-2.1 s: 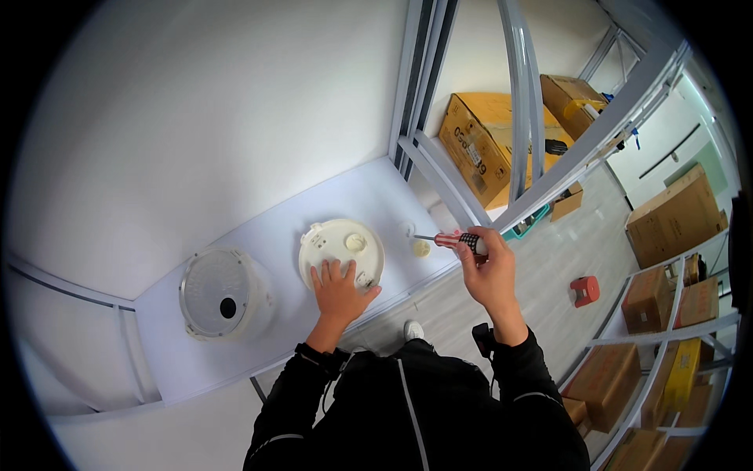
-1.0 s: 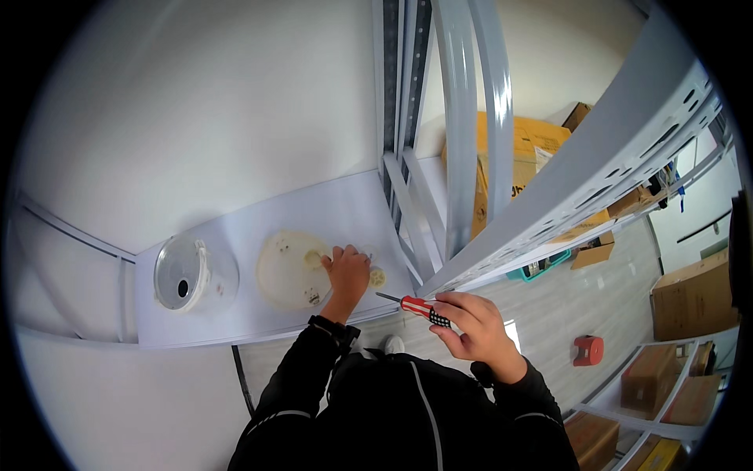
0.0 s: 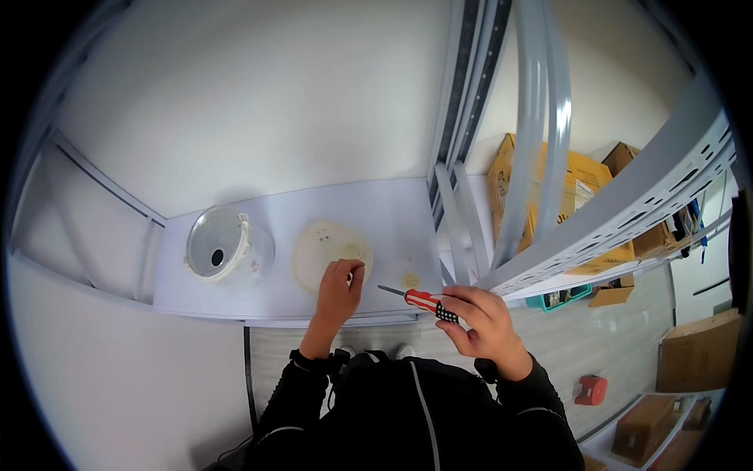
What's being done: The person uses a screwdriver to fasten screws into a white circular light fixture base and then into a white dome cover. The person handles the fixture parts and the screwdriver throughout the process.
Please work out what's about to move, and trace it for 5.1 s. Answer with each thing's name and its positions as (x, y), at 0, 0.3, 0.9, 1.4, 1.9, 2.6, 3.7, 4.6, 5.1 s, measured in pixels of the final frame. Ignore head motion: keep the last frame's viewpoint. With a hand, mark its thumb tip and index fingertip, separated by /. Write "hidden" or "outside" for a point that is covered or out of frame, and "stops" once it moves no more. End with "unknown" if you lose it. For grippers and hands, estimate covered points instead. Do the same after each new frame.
red and white flag-pattern screwdriver: (424, 301) (401, 287) (366, 289) (367, 298) (370, 293) (374, 283) (353, 276) (340, 270) (349, 267)
left hand: (362, 270)/(360, 267) (345, 280)/(341, 276) (331, 290)/(330, 283) (342, 290)/(336, 282) (345, 289)/(336, 284) (346, 290)/(339, 280) (369, 294)/(355, 274) (371, 297)/(358, 274) (373, 299)/(360, 276)
right hand: (438, 323)/(443, 300) (418, 306)/(425, 285) (385, 308)/(391, 286) (385, 315)/(392, 294) (394, 311)/(385, 290) (392, 290)/(394, 269) (357, 284)/(359, 266) (341, 270)/(342, 245) (344, 262)/(359, 243)

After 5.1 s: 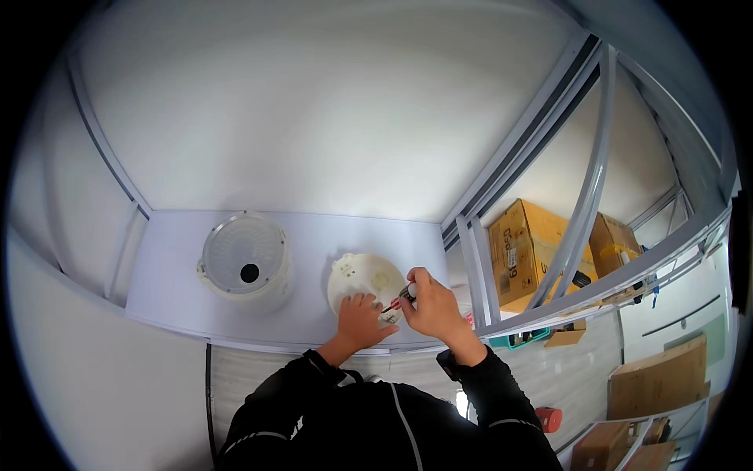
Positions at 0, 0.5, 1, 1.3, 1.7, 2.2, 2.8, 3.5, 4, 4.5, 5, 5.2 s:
red and white flag-pattern screwdriver: (401, 300) (404, 299) (405, 298) (402, 301) (400, 301) (401, 299) (419, 291) (488, 330) (502, 338) (501, 334) (478, 339) (463, 340)
small metal screw: hidden hidden hidden hidden hidden hidden hidden hidden hidden hidden (413, 311) (396, 319)
left hand: (393, 331)/(379, 309) (389, 330)/(381, 308) (389, 330)/(380, 308) (390, 330)/(381, 309) (390, 329)/(380, 309) (389, 329)/(380, 307) (378, 332)/(376, 309) (416, 302)/(418, 298) (415, 296)/(414, 298) (425, 291)/(425, 290) (411, 316)/(414, 310) (389, 322)/(394, 317)
right hand: (397, 296)/(413, 279) (400, 296)/(413, 273) (408, 293)/(422, 272) (400, 297)/(414, 280) (398, 293)/(411, 278) (404, 295)/(416, 279) (425, 297)/(427, 280) (487, 350)/(504, 342) (501, 359)/(520, 348) (501, 356)/(521, 344) (479, 359)/(500, 347) (472, 360)/(493, 344)

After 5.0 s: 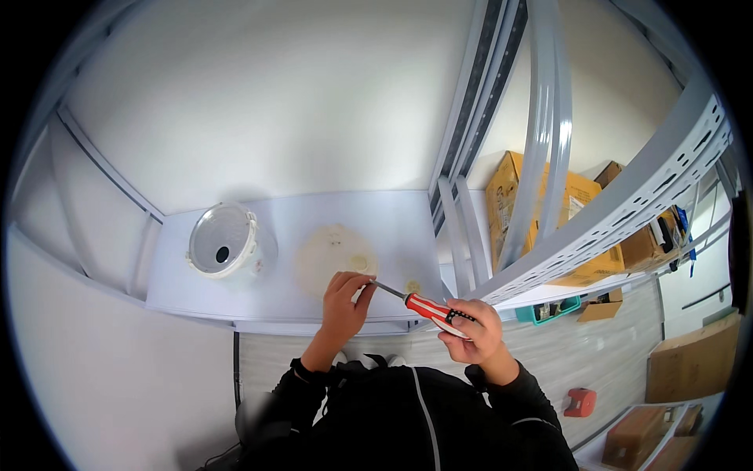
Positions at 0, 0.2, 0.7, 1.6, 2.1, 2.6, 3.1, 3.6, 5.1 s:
red and white flag-pattern screwdriver: (427, 309) (404, 309) (326, 318) (302, 321) (346, 320) (349, 291) (352, 282) (351, 280) (344, 275)
small metal screw: (372, 280) (347, 288) (285, 298) (273, 309) (297, 308) (318, 287) hidden hidden hidden
left hand: (371, 286)/(372, 279) (341, 291)/(343, 285) (283, 303)/(283, 297) (267, 310)/(271, 306) (300, 312)/(309, 297) (335, 313)/(344, 275) (350, 312)/(353, 287) stops
right hand: (433, 332)/(453, 319) (419, 333)/(439, 315) (346, 337)/(361, 318) (323, 339)/(327, 319) (365, 331)/(393, 302) (355, 298)/(372, 273) (351, 290)/(362, 269) (349, 287)/(360, 267) (346, 282)/(363, 262)

